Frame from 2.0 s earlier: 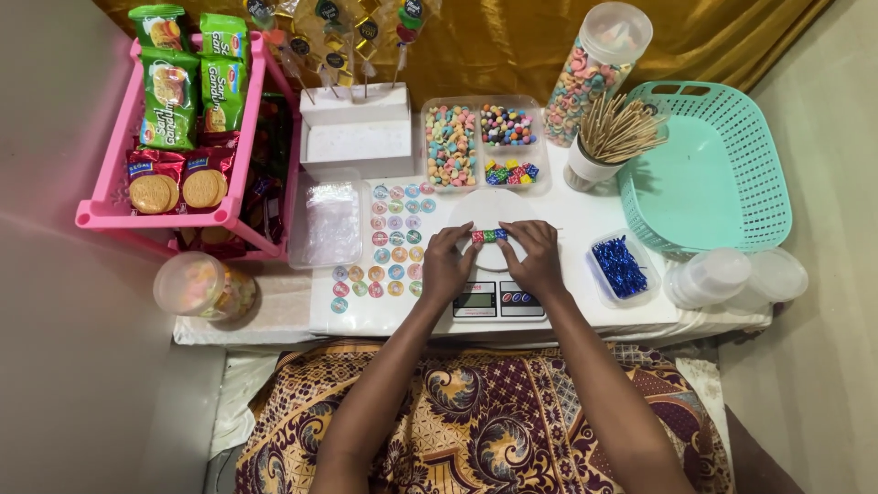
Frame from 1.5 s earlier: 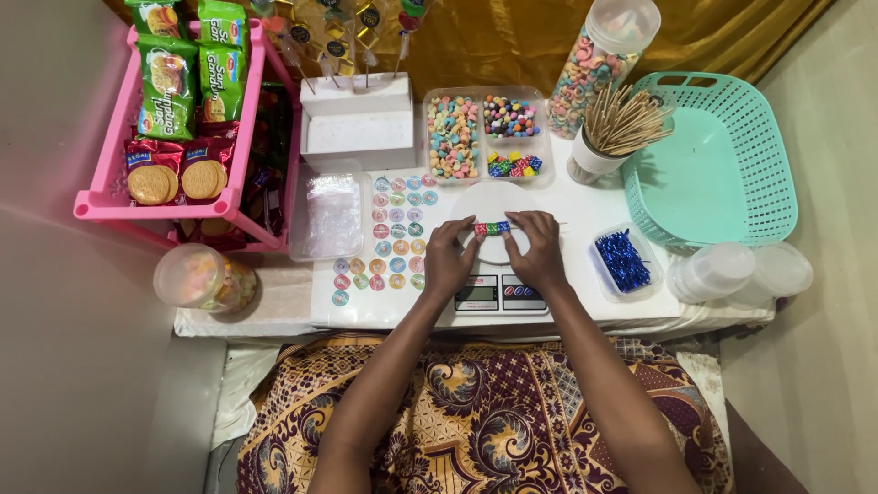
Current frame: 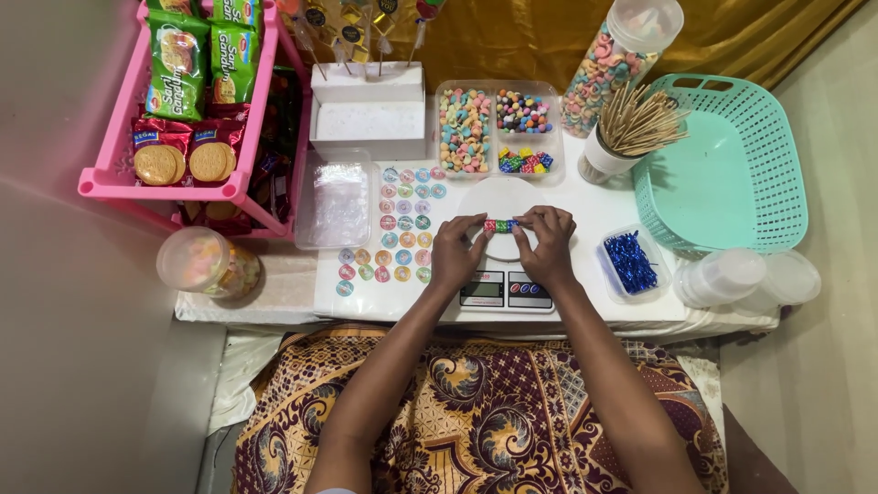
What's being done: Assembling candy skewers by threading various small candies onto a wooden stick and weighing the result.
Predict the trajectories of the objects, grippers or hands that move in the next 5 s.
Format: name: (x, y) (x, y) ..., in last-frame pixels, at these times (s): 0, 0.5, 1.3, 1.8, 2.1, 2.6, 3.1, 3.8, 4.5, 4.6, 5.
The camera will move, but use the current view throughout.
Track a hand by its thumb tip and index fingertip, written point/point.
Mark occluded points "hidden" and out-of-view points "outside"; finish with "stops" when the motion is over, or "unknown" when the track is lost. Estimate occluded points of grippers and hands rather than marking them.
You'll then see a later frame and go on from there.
wooden skewer with red, green and blue dice candies: (510, 225) (511, 226) (509, 222) (513, 228) (516, 234) (503, 221) (502, 224) (500, 220) (496, 216) (497, 217) (493, 230)
left hand: (489, 234)/(485, 217) (491, 233)/(489, 218) (496, 238)/(488, 224) (507, 252)/(497, 239) (506, 260)/(501, 241) (500, 249)/(493, 232) (495, 246)/(496, 222) (494, 244)/(494, 217) (488, 242)/(489, 203) (489, 238)/(488, 212) (491, 239)/(486, 217)
right hand: (512, 225)/(515, 224) (505, 230)/(505, 217) (507, 229)/(511, 210) (507, 232)/(510, 216) (505, 235)/(510, 224) (505, 241)/(507, 205) (498, 245)/(498, 213) (496, 244)/(497, 211) (503, 241)/(501, 206) (511, 232)/(503, 201) (498, 237)/(503, 223)

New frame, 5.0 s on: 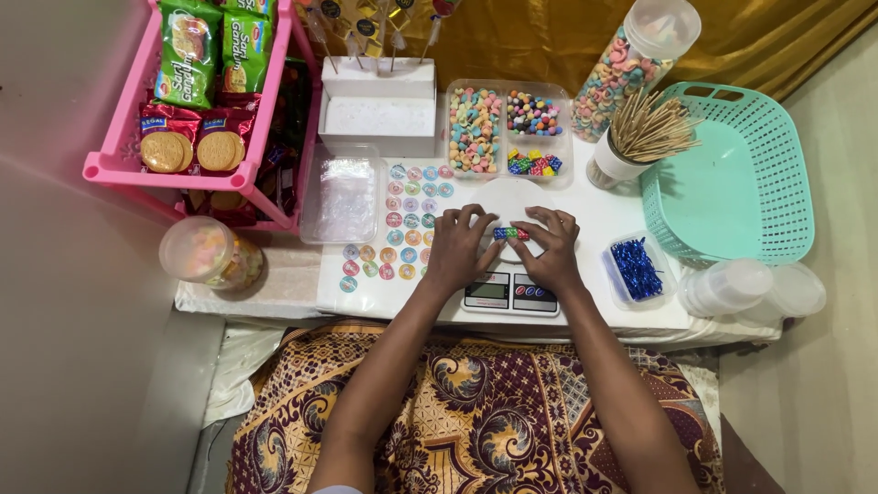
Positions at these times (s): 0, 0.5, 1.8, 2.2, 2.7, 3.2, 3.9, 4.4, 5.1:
right hand: (506, 241)/(510, 226) (509, 236)/(512, 225) (505, 237)/(510, 225) (508, 236)/(509, 219) (508, 236)/(509, 222) (516, 234)/(519, 209) (516, 233)/(520, 214) (517, 233)/(521, 216) (516, 234)/(517, 224)

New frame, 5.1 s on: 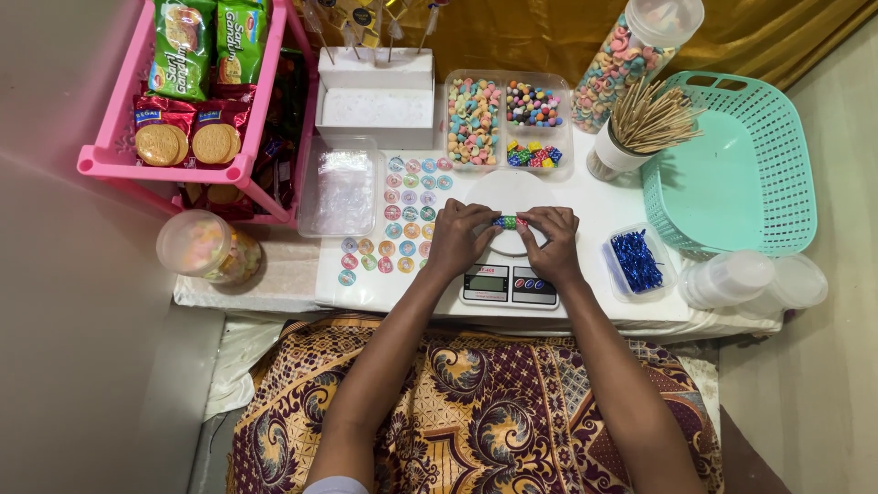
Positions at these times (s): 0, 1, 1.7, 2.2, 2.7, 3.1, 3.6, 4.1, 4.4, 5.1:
small clear plastic bag: hidden hidden (348, 183) (355, 165) (430, 189) (482, 218) (486, 221) (475, 212) (476, 215) (486, 214)
left hand: (498, 228)/(501, 216) (364, 218)/(341, 210) (347, 210)/(335, 188) (355, 186)/(340, 168) (442, 193)/(436, 186) (472, 212)/(465, 206) (469, 208)/(471, 203) (438, 190)/(440, 178) (446, 194)/(447, 192) (454, 198)/(456, 197)
right hand: (516, 225)/(516, 215) (508, 232)/(514, 217) (515, 229)/(520, 216) (517, 228)/(521, 215) (521, 227)/(525, 212) (523, 218)/(515, 211) (508, 214)/(508, 228) (510, 215)/(505, 226) (507, 216)/(506, 231) (518, 211)/(514, 228)

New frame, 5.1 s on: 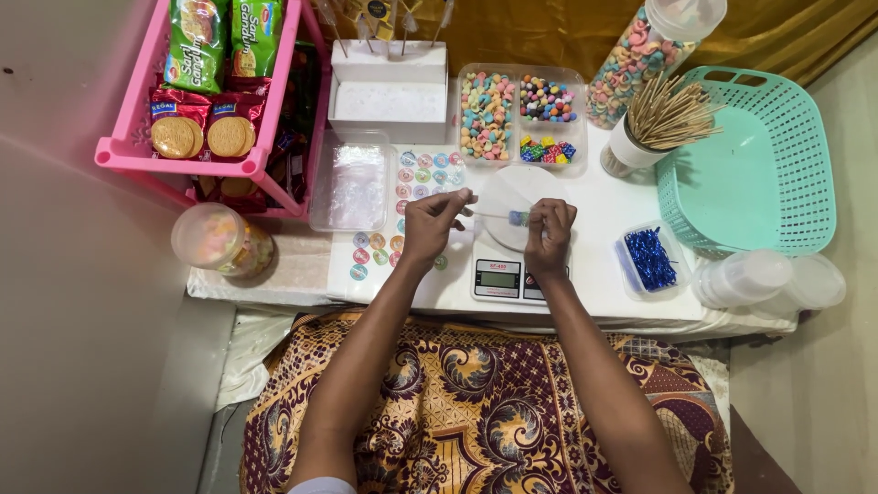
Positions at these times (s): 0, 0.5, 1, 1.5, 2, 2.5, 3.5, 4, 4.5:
small clear plastic bag: (499, 210) (500, 216) (494, 212) (489, 215) (477, 223) (481, 226) (482, 220) (451, 204) (440, 198)
left hand: (467, 193)/(469, 192) (496, 221)/(494, 200) (488, 213)/(483, 191) (488, 212)/(480, 205) (482, 200)/(469, 195) (479, 196)/(469, 194) (466, 187)/(465, 177) (413, 176)/(423, 174) (403, 171)/(411, 169)
right hand: (532, 208)/(528, 224) (523, 214)/(519, 225) (514, 216)/(529, 225) (501, 218)/(508, 224) (490, 235)/(490, 214) (484, 239)/(488, 217) (482, 243)/(493, 207) (492, 231)/(497, 226) (478, 220)/(474, 218)

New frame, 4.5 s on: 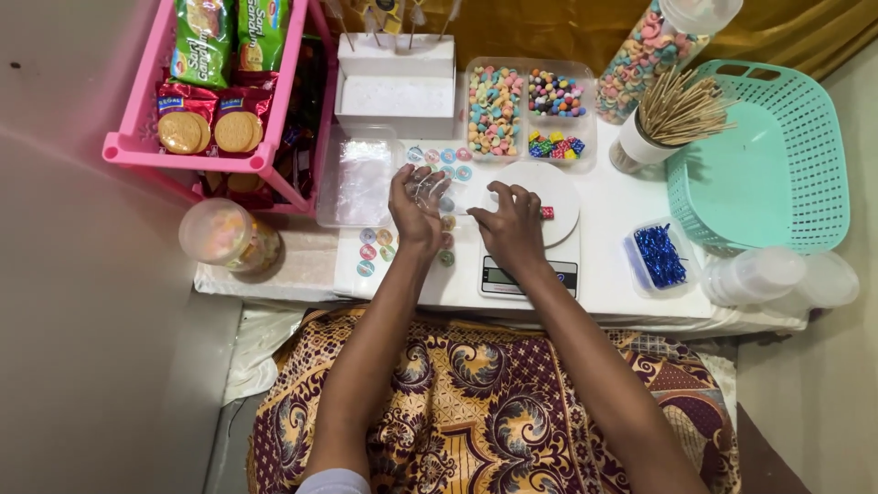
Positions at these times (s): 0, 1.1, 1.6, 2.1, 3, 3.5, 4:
wooden skewer with red, green and blue dice candies: (525, 211) (542, 208) (537, 223) (502, 232) (505, 227) (513, 222) (514, 214)
small clear plastic bag: (440, 195) (463, 209) (465, 208) (478, 216) (498, 229) (508, 226) (515, 215)
left hand: (404, 167)/(412, 166) (445, 183)/(451, 183) (444, 182)/(451, 184) (458, 187)/(465, 179) (496, 214)/(513, 187) (504, 203)/(518, 187) (518, 215)/(536, 199)
right hand: (479, 217)/(475, 215) (535, 217)/(545, 202) (530, 231)/(541, 221) (498, 243)/(508, 227) (513, 237)/(521, 229) (520, 235)/(523, 233) (523, 228)/(526, 239)

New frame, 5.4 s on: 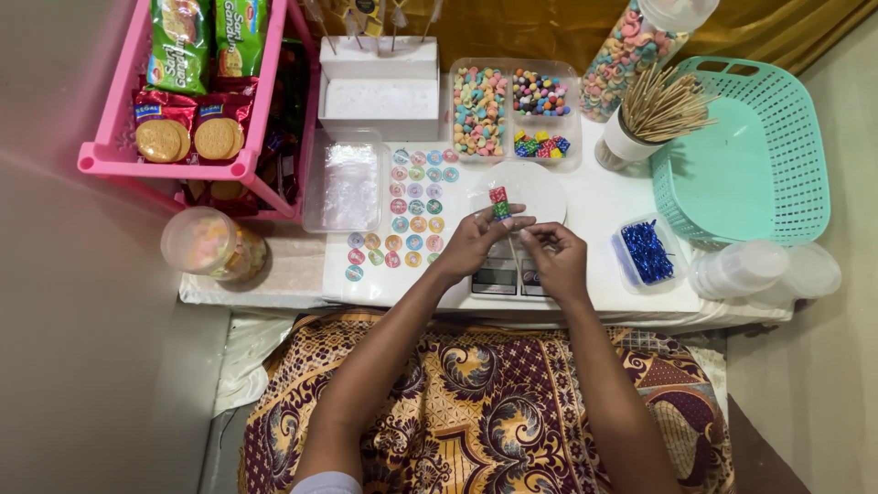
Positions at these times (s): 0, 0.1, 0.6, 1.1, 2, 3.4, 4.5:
wooden skewer with red, green and blue dice candies: (505, 218) (506, 220) (506, 219) (505, 220) (517, 197) (508, 206) (503, 209)
small clear plastic bag: (503, 217) (505, 219) (503, 214) (502, 214) (517, 196) (508, 203) (503, 205)
left hand: (510, 222)/(523, 207) (512, 224)/(526, 210) (512, 223)/(523, 205) (508, 222)/(521, 206) (496, 214)/(491, 200) (503, 220)/(505, 215) (502, 227)/(498, 218)
right hand: (522, 236)/(525, 232) (524, 236)/(527, 234) (518, 233)/(520, 228) (512, 240)/(515, 238) (512, 212)/(513, 215) (506, 220)/(508, 222) (507, 224)/(506, 222)

